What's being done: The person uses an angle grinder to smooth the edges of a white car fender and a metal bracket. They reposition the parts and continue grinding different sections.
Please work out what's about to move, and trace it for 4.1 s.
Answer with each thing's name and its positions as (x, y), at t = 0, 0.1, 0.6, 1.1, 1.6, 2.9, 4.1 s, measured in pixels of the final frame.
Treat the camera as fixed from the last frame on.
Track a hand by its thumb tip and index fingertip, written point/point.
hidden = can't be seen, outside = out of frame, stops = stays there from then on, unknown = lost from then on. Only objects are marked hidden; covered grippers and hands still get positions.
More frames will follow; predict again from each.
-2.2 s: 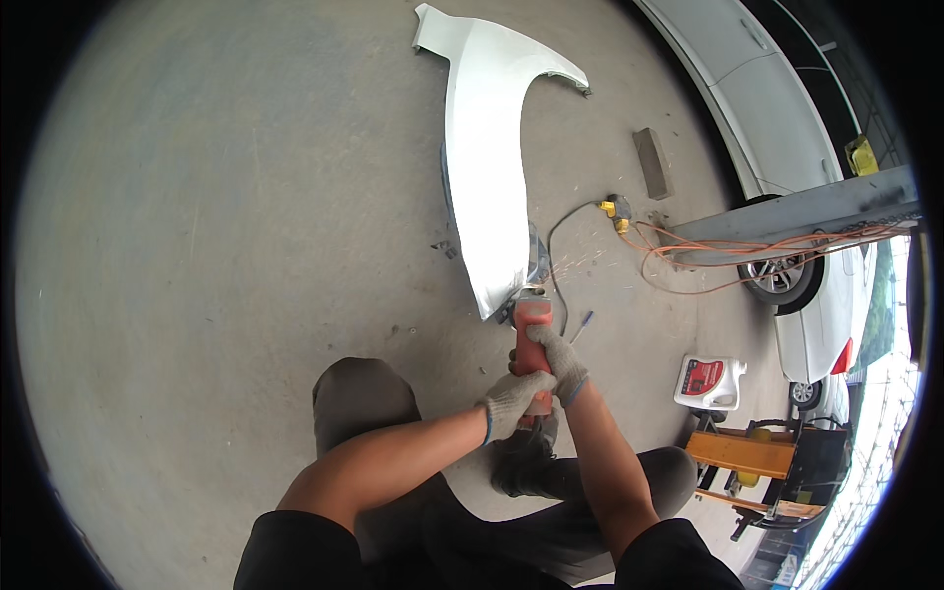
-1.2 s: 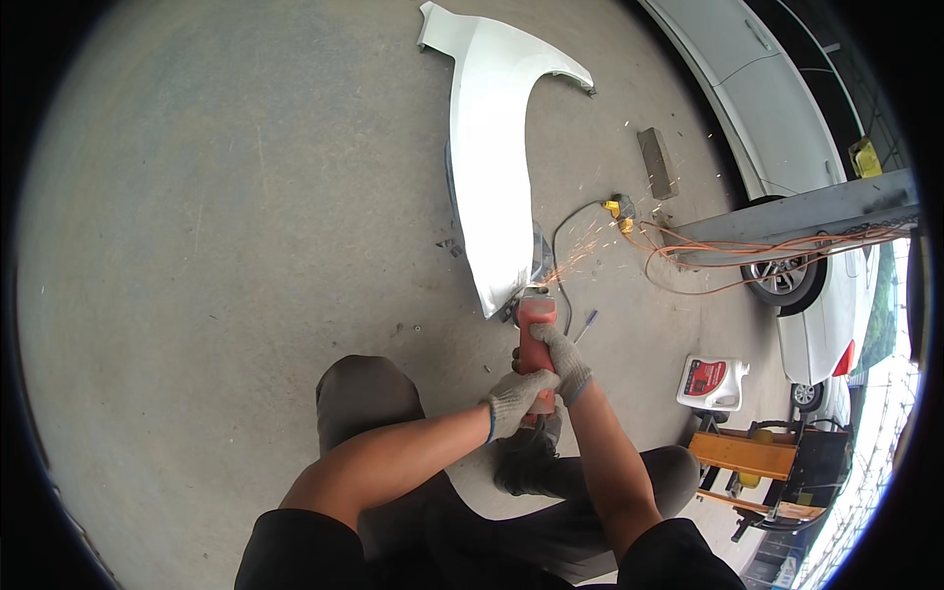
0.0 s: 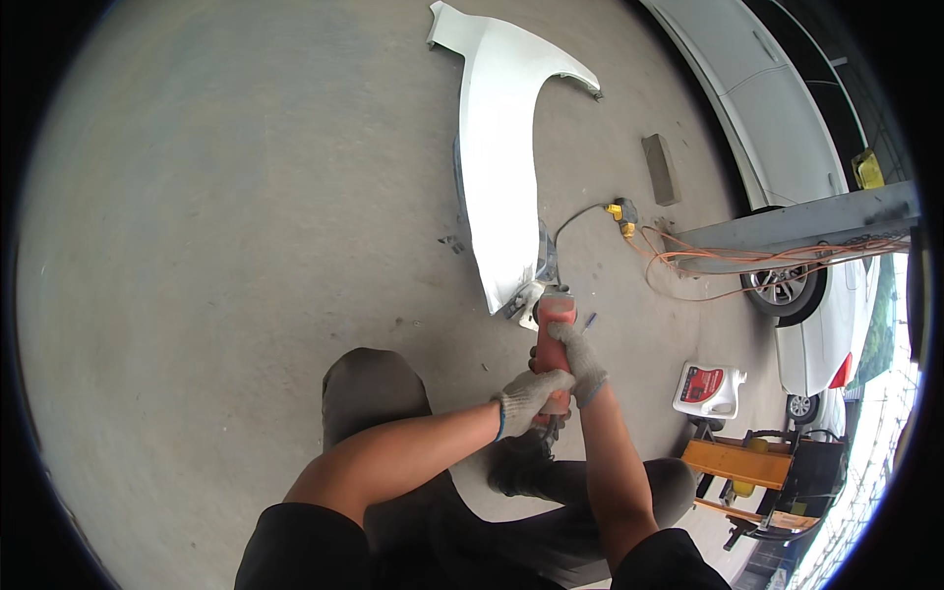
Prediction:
red angle grinder: (553, 342) (556, 342) (599, 354) (635, 381) (616, 334) (656, 361) (671, 373)
white car fender with bracket: (497, 150) (497, 150) (497, 150) (497, 150) (497, 150) (610, 166) (640, 223)
left hand: (571, 380)/(567, 387) (574, 383)/(570, 388) (584, 424)/(565, 417) (578, 434)/(586, 403) (508, 365)/(485, 338) (625, 272)/(621, 273) (598, 303)/(595, 300)
right hand: (552, 327)/(540, 333) (557, 328)/(544, 332) (586, 356)/(586, 358) (634, 373)/(628, 372) (618, 324)/(608, 321) (659, 360)/(659, 351) (675, 370)/(670, 365)

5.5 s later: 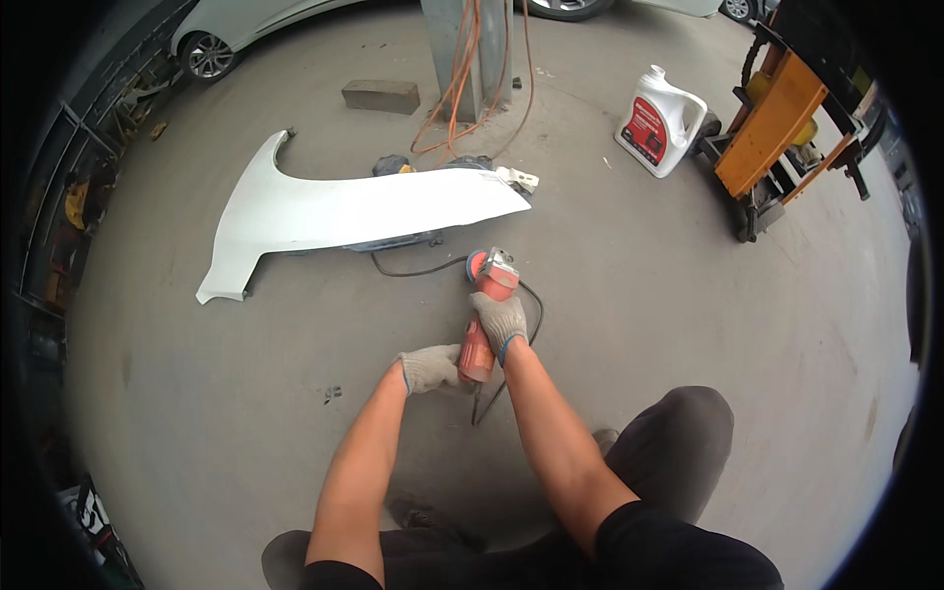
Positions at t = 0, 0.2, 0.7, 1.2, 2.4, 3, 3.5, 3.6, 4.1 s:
red angle grinder: (488, 311) (479, 307) (472, 328) (444, 313) (437, 304) stops
left hand: (466, 379)/(476, 368) (457, 390)/(459, 383) (466, 411)/(472, 393) (463, 371)/(447, 346) (462, 358)/(450, 335) stops
right hand: (473, 296)/(479, 303) (467, 292)/(468, 297) (458, 321)/(480, 320) (428, 305)/(434, 308) (420, 302)/(436, 299) (423, 303)/(443, 299) stops

